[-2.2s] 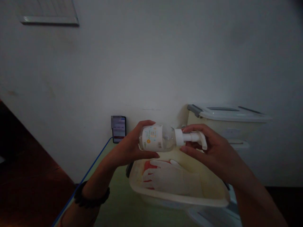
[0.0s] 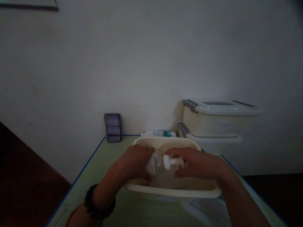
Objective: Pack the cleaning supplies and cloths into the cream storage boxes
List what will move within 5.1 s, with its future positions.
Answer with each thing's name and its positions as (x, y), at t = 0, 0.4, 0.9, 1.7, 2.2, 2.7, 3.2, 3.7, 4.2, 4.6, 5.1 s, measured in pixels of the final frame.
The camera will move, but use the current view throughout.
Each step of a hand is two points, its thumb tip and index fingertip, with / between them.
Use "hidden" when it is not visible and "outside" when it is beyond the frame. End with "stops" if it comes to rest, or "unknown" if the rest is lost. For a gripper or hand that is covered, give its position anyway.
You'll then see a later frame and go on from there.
clear pump bottle: (160, 163) (160, 164) (160, 165) (148, 160) (134, 165) (133, 167) (138, 166) (134, 166) (137, 165) stops
open cream storage box: (171, 173) (171, 173) (170, 171) (156, 175) (146, 180) (145, 178) (145, 176) (142, 177) (146, 175) stops
left hand: (149, 183)/(153, 157) (151, 179)/(154, 159) (146, 145)/(146, 132) (128, 141)/(134, 142) (126, 144)/(126, 150) (129, 143)/(126, 149) (129, 145)/(128, 147) (130, 150)/(132, 143) (131, 166)/(140, 148) (129, 167)/(135, 156) (129, 166)/(136, 155)
right hand: (177, 174)/(165, 157) (177, 166)/(169, 159) (179, 170)/(168, 165) (165, 162)/(153, 155) (151, 165)/(139, 157) (148, 164)/(140, 157) (147, 171)/(145, 161) (144, 169)/(141, 159) (147, 173)/(148, 163) (150, 169)/(148, 160) (151, 166)/(148, 159)

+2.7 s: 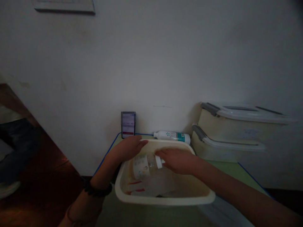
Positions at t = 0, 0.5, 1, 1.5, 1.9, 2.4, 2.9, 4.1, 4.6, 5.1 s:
left hand: (147, 141)/(142, 147) (146, 143)/(143, 145) (150, 147)/(151, 141) (148, 163)/(156, 147) (146, 164)/(151, 154) (146, 163)/(152, 153) (149, 162)/(155, 150) (148, 145)/(147, 148) (148, 145)/(143, 152) (149, 144)/(145, 153)
right hand: (164, 163)/(155, 156) (163, 170)/(160, 160) (160, 168)/(156, 158) (164, 172)/(163, 163) (166, 168)/(163, 159) (167, 165)/(163, 158) (168, 165)/(164, 161) (172, 137)/(170, 138) unknown

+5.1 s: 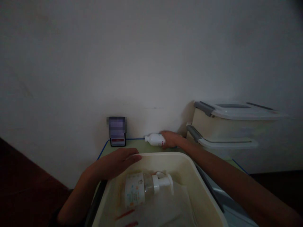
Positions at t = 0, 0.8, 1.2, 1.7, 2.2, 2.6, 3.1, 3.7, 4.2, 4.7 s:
white and teal disinfectant bottle: (162, 140) (239, 141) (236, 181) (178, 180) (173, 138) (191, 135) (196, 141) (182, 143) (180, 144) (181, 145)
open cream storage box: (157, 194) (181, 217) stops
left hand: (142, 155)/(137, 166) (144, 150)/(141, 148) (184, 138)/(169, 107) (172, 133)/(160, 125) (114, 109)/(136, 110) (112, 115)/(156, 109) (136, 128)/(136, 165) (126, 122)/(123, 162) (124, 121)/(121, 158) (125, 122)/(122, 157)
right hand: (160, 141)/(159, 137) (251, 129)/(216, 128) (255, 151)/(197, 152) (161, 201)/(156, 153) (203, 144)/(194, 123) (221, 123)/(208, 127) (235, 122)/(215, 125) (218, 127)/(201, 139) (218, 128)/(200, 134) (219, 128)/(199, 134)

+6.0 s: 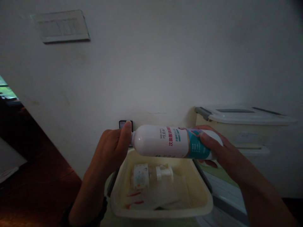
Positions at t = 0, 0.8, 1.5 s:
white and teal disinfectant bottle: (173, 142) (172, 153) (167, 165)
left hand: (131, 124)/(129, 148) (156, 182)/(158, 147) (153, 181)/(157, 156)
right hand: (197, 133)/(191, 137) (190, 136)/(186, 139) (184, 186)/(170, 157)

